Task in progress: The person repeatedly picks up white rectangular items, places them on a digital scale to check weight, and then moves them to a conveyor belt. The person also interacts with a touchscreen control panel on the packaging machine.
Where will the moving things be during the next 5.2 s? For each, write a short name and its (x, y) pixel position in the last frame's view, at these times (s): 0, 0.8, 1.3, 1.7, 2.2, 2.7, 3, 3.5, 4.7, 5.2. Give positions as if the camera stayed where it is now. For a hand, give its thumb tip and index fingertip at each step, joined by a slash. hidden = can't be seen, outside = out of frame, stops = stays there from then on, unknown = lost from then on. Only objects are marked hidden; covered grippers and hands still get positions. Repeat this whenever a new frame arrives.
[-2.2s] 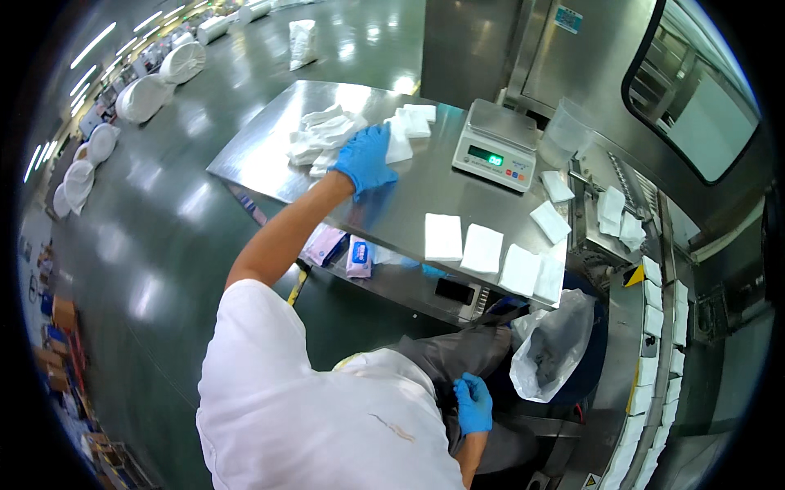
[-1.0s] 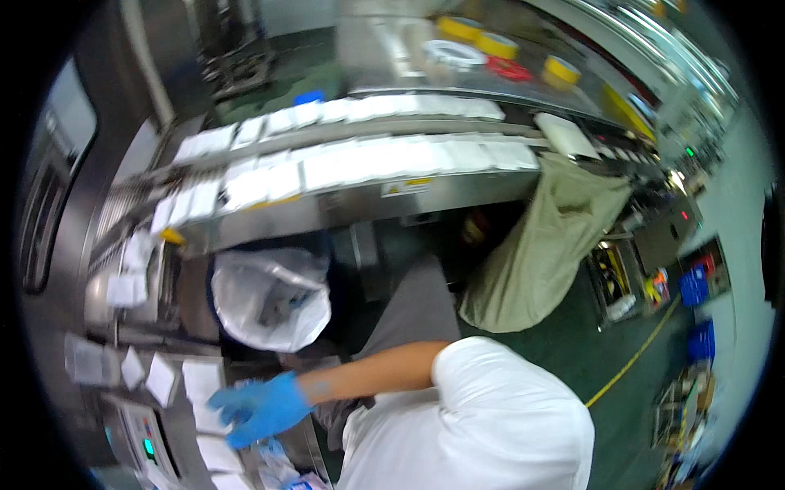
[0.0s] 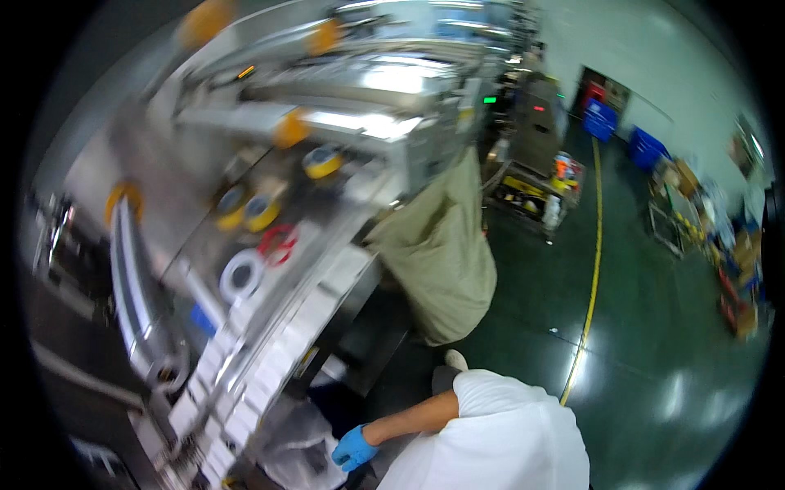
left hand: outside (518, 285)/(499, 292) (607, 191)/(602, 197) (609, 159)/(604, 166) (596, 96)/(594, 99) (567, 111)/(565, 116) (559, 100)/(558, 105) (565, 95)/(567, 99) (533, 87)/(527, 94) (531, 94)/(530, 98)
right hand: (348, 471)/(348, 465) (556, 296)/(552, 304) (620, 276)/(620, 283) (634, 192)/(634, 194) (612, 153)/(612, 155) (566, 78)/(566, 81) (555, 61)/(553, 62) (533, 49)/(532, 50) (540, 64)/(540, 66) (502, 30)/(499, 25)

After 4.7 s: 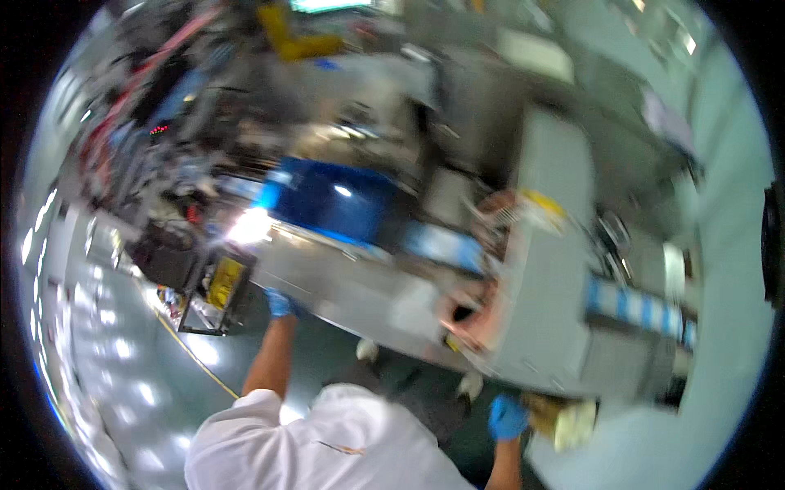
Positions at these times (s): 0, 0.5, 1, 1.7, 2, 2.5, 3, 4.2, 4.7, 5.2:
left hand: (273, 280)/(288, 274) (291, 286)/(304, 289) (294, 290)/(305, 295) (302, 293)/(309, 294) (296, 292)/(305, 294) (284, 275)/(301, 277) (313, 366)/(331, 382) (292, 398)/(301, 414) (283, 387)/(291, 403) (284, 376)/(291, 391)
right hand: (501, 395)/(502, 395) (296, 112)/(300, 86) (347, 45)/(353, 20) (350, 33)/(357, 12) (346, 32)/(352, 10) (262, 279)/(272, 272) (513, 369)/(513, 373) (500, 312)/(502, 318) (468, 300)/(474, 295) (467, 264)/(479, 247)

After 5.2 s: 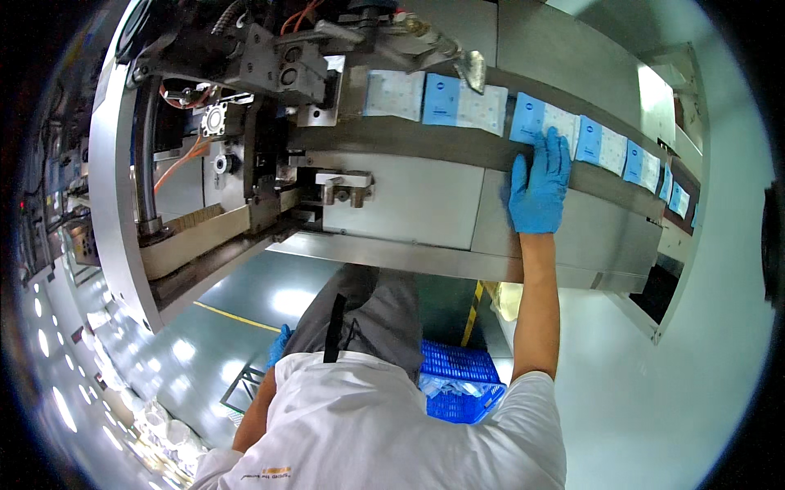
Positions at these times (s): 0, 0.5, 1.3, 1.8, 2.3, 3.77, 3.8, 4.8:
blue and white wipe packet: hidden hidden hidden hidden hidden (196, 237) (193, 236) (139, 274)
blue and white wipe packet: hidden hidden hidden hidden hidden (247, 201) (230, 211) (137, 272)
left hand: (287, 331)/(301, 342) (282, 327)/(296, 338) (290, 358)/(304, 368) (268, 345)/(282, 356) (259, 344)/(272, 355) (198, 252)/(208, 217) (197, 253)/(205, 219) (137, 271)/(135, 259)
right hand: (517, 158)/(538, 132) (474, 152)/(483, 126) (412, 160)/(401, 132) (317, 195)/(299, 174) (280, 189)/(261, 169) (245, 208)/(249, 173) (227, 217)/(234, 186) (84, 228)/(80, 223)

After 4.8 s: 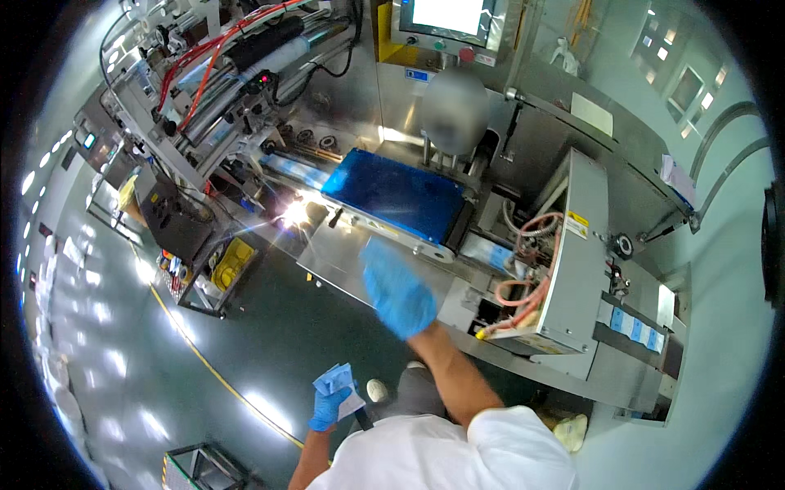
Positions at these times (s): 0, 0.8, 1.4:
blue and white wipe packet: (342, 391) (328, 300) (328, 300)
blue and white wipe packet: (334, 383) (322, 290) (321, 289)
left hand: (346, 386)/(335, 361) (331, 299)/(323, 280) (331, 298)/(326, 281)
right hand: (373, 270)/(369, 249) (477, 46)/(486, 18) (478, 35)/(484, 11)

